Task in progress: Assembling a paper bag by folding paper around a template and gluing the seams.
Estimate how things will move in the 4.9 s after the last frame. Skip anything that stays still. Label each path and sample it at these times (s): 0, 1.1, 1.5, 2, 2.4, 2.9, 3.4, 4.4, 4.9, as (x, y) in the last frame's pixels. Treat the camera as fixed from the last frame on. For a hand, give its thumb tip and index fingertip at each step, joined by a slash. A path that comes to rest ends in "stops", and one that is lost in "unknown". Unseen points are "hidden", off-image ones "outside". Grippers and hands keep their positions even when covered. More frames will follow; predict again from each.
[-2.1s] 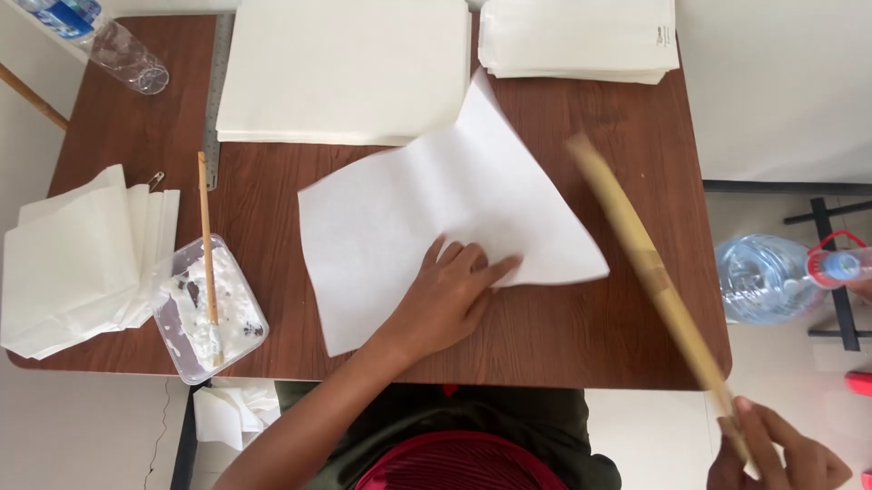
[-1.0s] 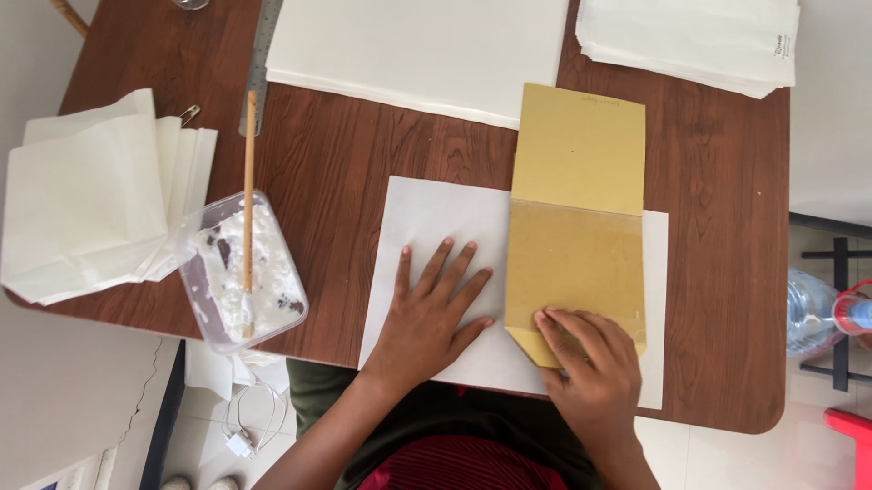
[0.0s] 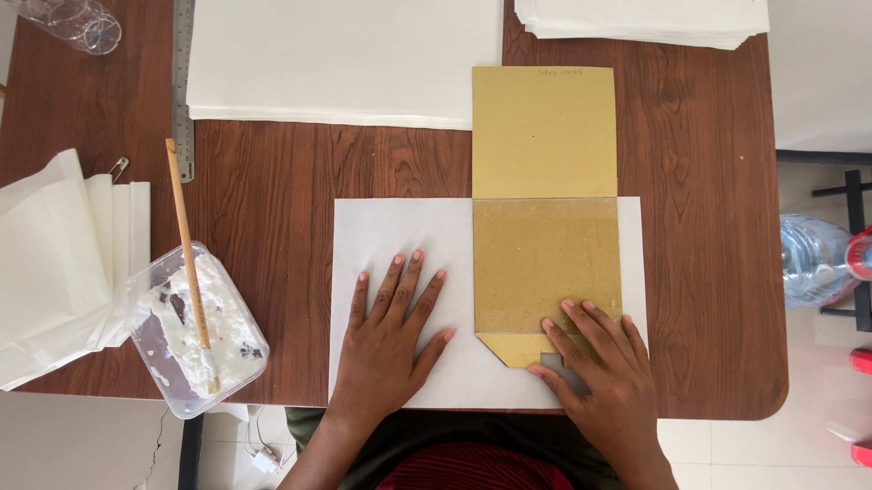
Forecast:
white paper sheet: (470, 299) (470, 299) (470, 299) (465, 307) (502, 304) (552, 314) (554, 301) (545, 296) (543, 306)
left hand: (449, 331)/(436, 272) (452, 334)/(439, 272) (366, 407)/(362, 428) (406, 398)/(338, 370) (490, 415)/(482, 434) (570, 413)/(605, 397) (599, 437)/(618, 381) (573, 325)/(591, 245) (576, 329)/(591, 254)
right hand: (536, 369)/(549, 328) (538, 374)/(552, 330) (537, 380)/(556, 335) (532, 377)/(548, 333) (533, 377)/(548, 331) (559, 402)/(584, 327) (639, 358)/(650, 298) (647, 335)/(646, 284) (655, 308)/(652, 267)

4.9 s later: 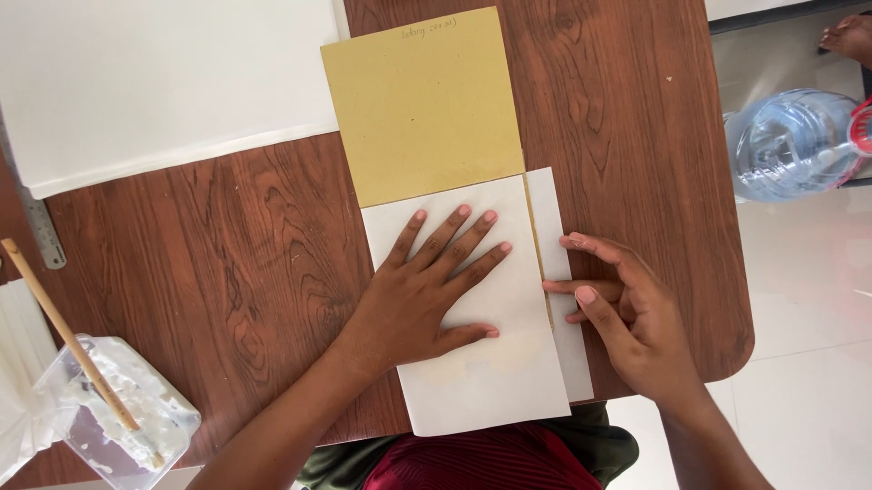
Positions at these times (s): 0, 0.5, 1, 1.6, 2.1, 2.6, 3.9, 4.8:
white paper sheet: (474, 299) (476, 294) (473, 295) (491, 302) (487, 302) (489, 286) (480, 287) (429, 291)
left hand: (501, 329)/(504, 241) (506, 328)/(507, 237) (513, 321)/(511, 234) (508, 314)/(508, 237) (505, 305)/(509, 234) (507, 315)/(513, 227) (519, 338)/(507, 223) (398, 397)/(392, 330)
right hand: (580, 293)/(577, 241) (604, 271)/(596, 229) (598, 277)/(596, 235) (483, 474)/(461, 383) outside/(402, 459) (558, 381)/(546, 344) (575, 278)/(558, 233) (589, 276)/(582, 222)

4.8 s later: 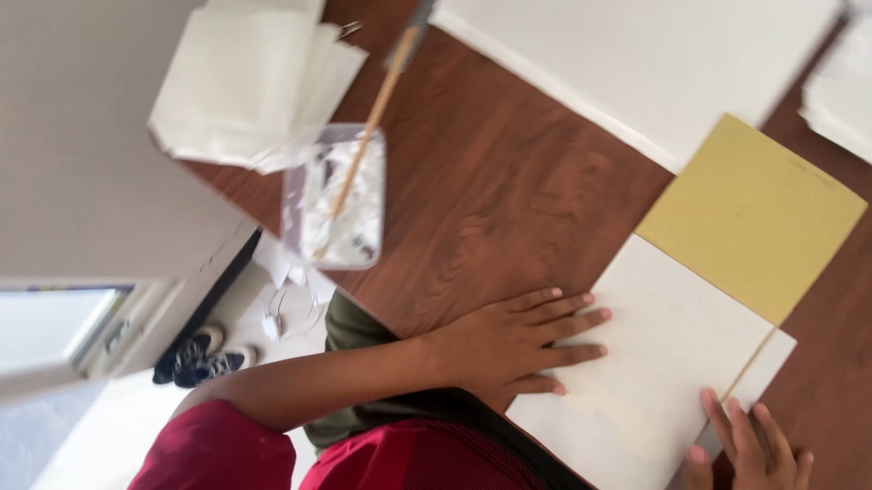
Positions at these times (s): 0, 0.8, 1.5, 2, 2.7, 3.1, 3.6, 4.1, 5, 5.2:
white paper sheet: (647, 378) (647, 378) (647, 378) (647, 378) (647, 378) (638, 367) (634, 372) stops
wooden glue brush: (365, 139) (365, 139) (356, 142) (381, 138) (579, 184) outside outside outside outside outside
left hand: (564, 394)/(602, 347) (533, 368)/(549, 327) (538, 384)/(559, 348) (536, 390)/(556, 341) (543, 393)/(572, 342) (587, 396)/(656, 364) (661, 377)/(718, 299) (662, 384)/(717, 298) (655, 385)/(714, 297) (654, 386)/(713, 298)
right hand: (696, 440)/(732, 400) (613, 306)/(622, 263) (355, 98)/(346, 126) (348, 137)/(352, 149) (665, 150)/(643, 166) outside outside outside outside outside

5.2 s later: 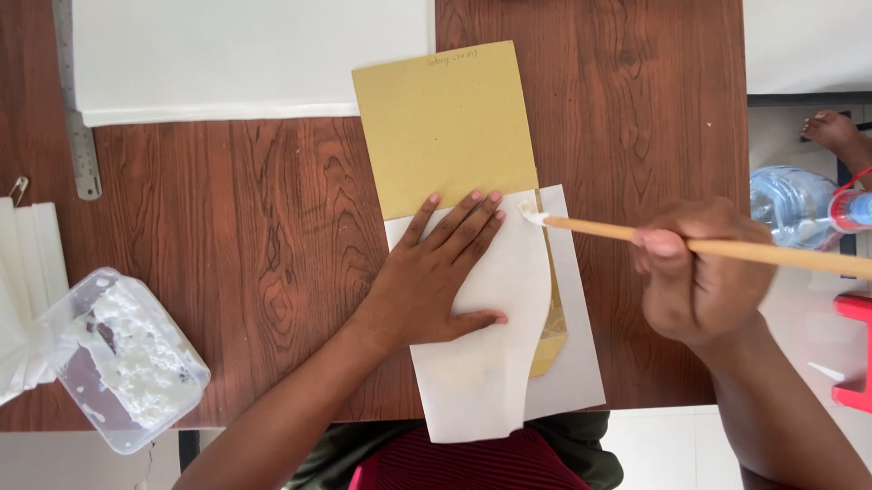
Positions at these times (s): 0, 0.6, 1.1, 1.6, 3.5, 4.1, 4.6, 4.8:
wooden glue brush: (708, 246) (722, 251) (734, 286) (712, 220) (151, 346) (399, 188) (727, 206) (723, 278)
right hand: (652, 228)/(647, 229) (719, 238)/(709, 235) (654, 264)/(658, 276) (668, 215)/(675, 228) (142, 341)/(135, 330) (482, 167)/(469, 173) (871, 186)/(838, 206) (836, 317)/(804, 291)

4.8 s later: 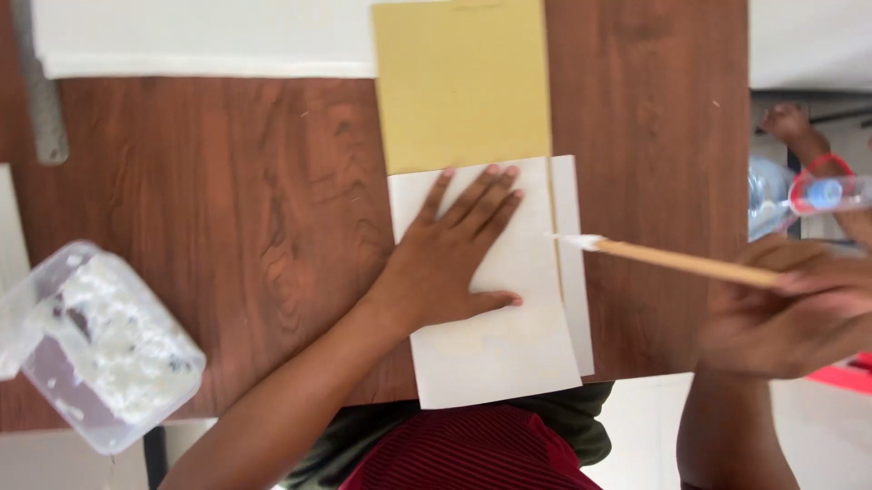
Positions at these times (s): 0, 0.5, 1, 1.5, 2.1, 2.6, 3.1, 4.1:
wooden glue brush: (722, 271) (700, 362) (706, 324) (721, 326) (705, 329) (730, 285) (716, 369) (743, 339)
left hand: (521, 299)/(516, 188) (531, 292)/(519, 183) (531, 300)/(518, 182) (528, 300)/(516, 181) (524, 327)/(517, 180) stops
right hand: (831, 309)/(796, 284) (698, 361)/(694, 368) (715, 345)/(687, 327) (730, 335)/(697, 312) (702, 329)/(681, 317) (717, 268)/(702, 265) (700, 359)/(679, 353) (752, 317)/(723, 327)

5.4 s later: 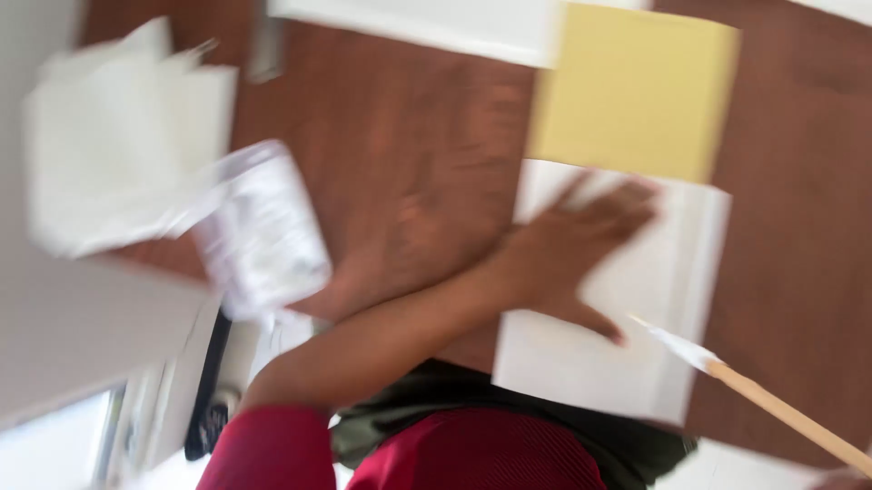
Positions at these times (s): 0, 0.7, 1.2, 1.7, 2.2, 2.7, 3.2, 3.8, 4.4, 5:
wooden glue brush: hidden (398, 294) (379, 254) (863, 293) outside outside outside outside outside (472, 229)
left hand: (621, 348)/(652, 210) (421, 295)/(433, 299) unknown

